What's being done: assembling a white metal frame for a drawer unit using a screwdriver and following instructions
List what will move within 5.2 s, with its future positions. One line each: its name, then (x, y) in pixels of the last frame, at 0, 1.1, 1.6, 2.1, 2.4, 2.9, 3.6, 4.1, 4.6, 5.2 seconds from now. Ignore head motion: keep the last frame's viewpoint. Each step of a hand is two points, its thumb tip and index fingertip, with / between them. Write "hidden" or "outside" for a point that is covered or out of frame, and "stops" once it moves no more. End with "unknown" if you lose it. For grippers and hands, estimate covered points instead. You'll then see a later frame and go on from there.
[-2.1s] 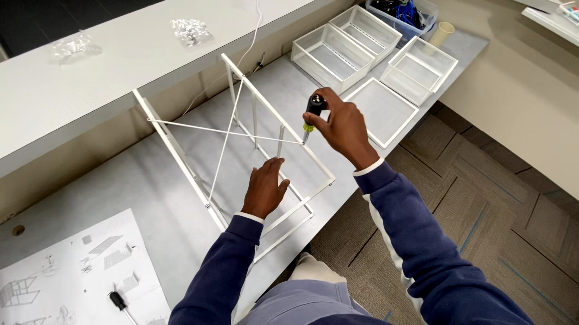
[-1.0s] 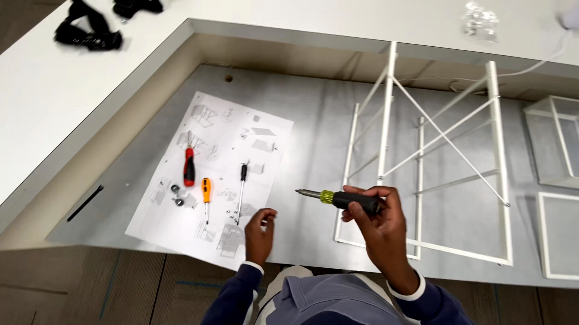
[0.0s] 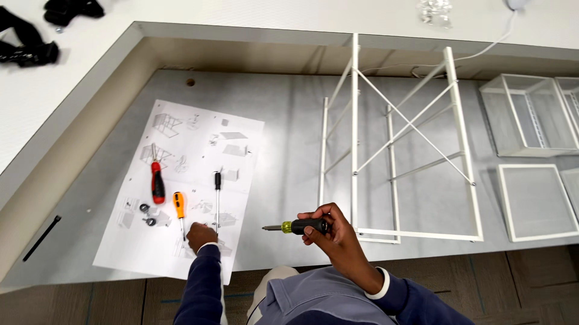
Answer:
black and lime-green screwdriver: (297, 227) (420, 140) (425, 62) (416, 41) (414, 41) (407, 39) (392, 37) (389, 33) stops
left hand: (203, 229)/(206, 227) (335, 126)/(333, 121) (352, 82)/(350, 74) (352, 71)/(352, 65) (352, 74)/(351, 68) (348, 73)/(350, 67) (346, 75)/(347, 70) (349, 75)/(350, 71) (353, 73)/(355, 73) (355, 73)/(356, 71)
right hand: (307, 228)/(315, 222) (442, 140)/(444, 134) (441, 56)/(444, 52) (427, 30)/(428, 27) (423, 28)/(426, 25) (412, 28)/(414, 23) (393, 26)/(394, 18) (386, 25)/(385, 18) (382, 22)/(381, 15) (381, 25)/(376, 19)

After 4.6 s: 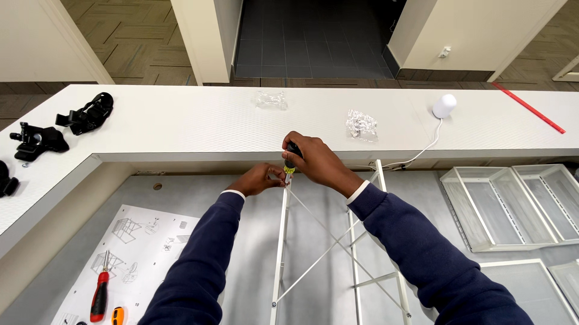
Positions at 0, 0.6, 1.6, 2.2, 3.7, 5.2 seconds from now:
left hand: (285, 184)/(288, 183) (287, 185)/(288, 182) (285, 185)/(290, 182) (287, 185)/(290, 179) (288, 178)/(292, 170) (285, 182)/(291, 176)
right hand: (284, 155)/(284, 148) (278, 160)/(276, 154) (284, 162)/(276, 153) (293, 163)/(285, 152) (285, 154)/(281, 147) (281, 153)/(290, 150)

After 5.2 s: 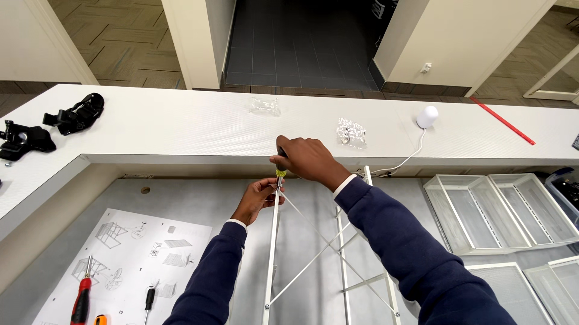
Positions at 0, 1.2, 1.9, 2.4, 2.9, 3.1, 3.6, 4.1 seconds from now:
black and lime-green screwdriver: (281, 165) (279, 170) (265, 171) (283, 166) (281, 166) (281, 166) (284, 169) (287, 168)
left hand: (277, 187)/(283, 181) (280, 194)/(274, 181) (282, 192)/(277, 185) (282, 193)/(279, 184) (285, 192)/(278, 184) (284, 191)/(279, 185) (285, 192)/(287, 194) (285, 192)/(287, 194)
right hand: (275, 157)/(284, 155) (276, 163)/(273, 155) (262, 178)/(254, 165) (275, 154)/(273, 145) (278, 156)/(265, 143) (275, 153)/(268, 147) (279, 159)/(275, 156) (287, 159)/(279, 151)

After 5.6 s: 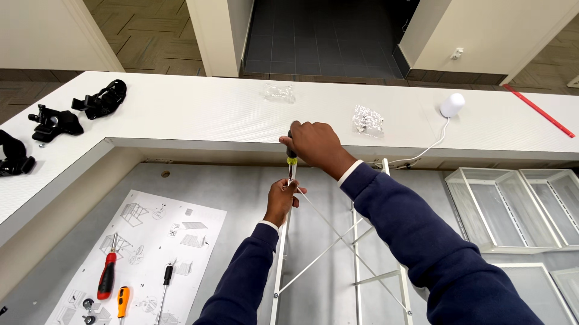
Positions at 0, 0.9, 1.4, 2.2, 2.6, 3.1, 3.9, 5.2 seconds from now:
right hand: (284, 138)/(300, 137) (281, 152)/(283, 139) (288, 144)/(292, 140) (286, 151)/(300, 147) (290, 147)/(299, 142) (290, 158)/(287, 143) (289, 154)/(288, 144) (291, 155)/(298, 149)

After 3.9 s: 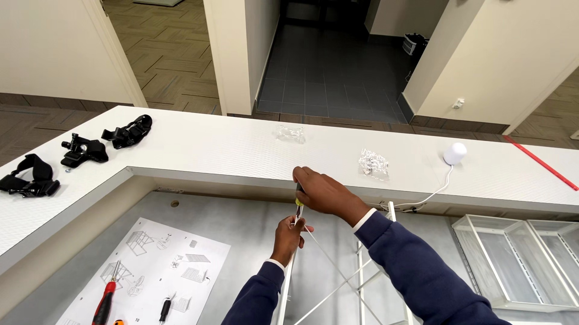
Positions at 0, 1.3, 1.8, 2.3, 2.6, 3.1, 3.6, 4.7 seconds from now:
right hand: (299, 194)/(299, 184) (300, 194)/(308, 189) (302, 196)/(301, 186) (292, 196)/(300, 189) (293, 195)/(296, 187) (295, 201)/(293, 188) (299, 195)/(305, 183) (287, 176)/(293, 176)

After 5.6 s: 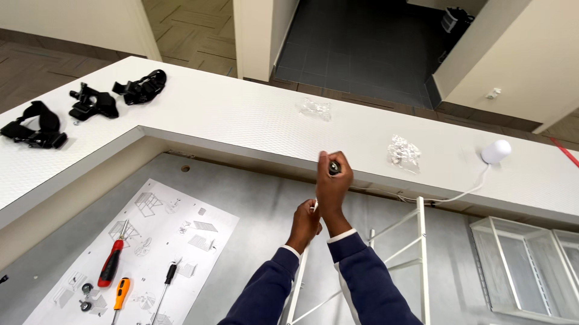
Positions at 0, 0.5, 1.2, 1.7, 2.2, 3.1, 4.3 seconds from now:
black and lime-green screwdriver: (332, 172) (448, 220) (472, 228) (462, 226) (462, 224) (448, 214) (447, 215)
left hand: (321, 205)/(324, 210) (322, 205)/(309, 197) (401, 246)/(400, 266) (403, 248)/(398, 268) (401, 247)/(397, 269) (402, 249)/(397, 270) (399, 249)/(392, 266)
right hand: (324, 152)/(324, 164) (493, 203)/(483, 215) (501, 203)/(495, 213) (483, 199)/(479, 209) (478, 195)/(476, 206) (475, 184)/(457, 183) (449, 198)/(459, 197)

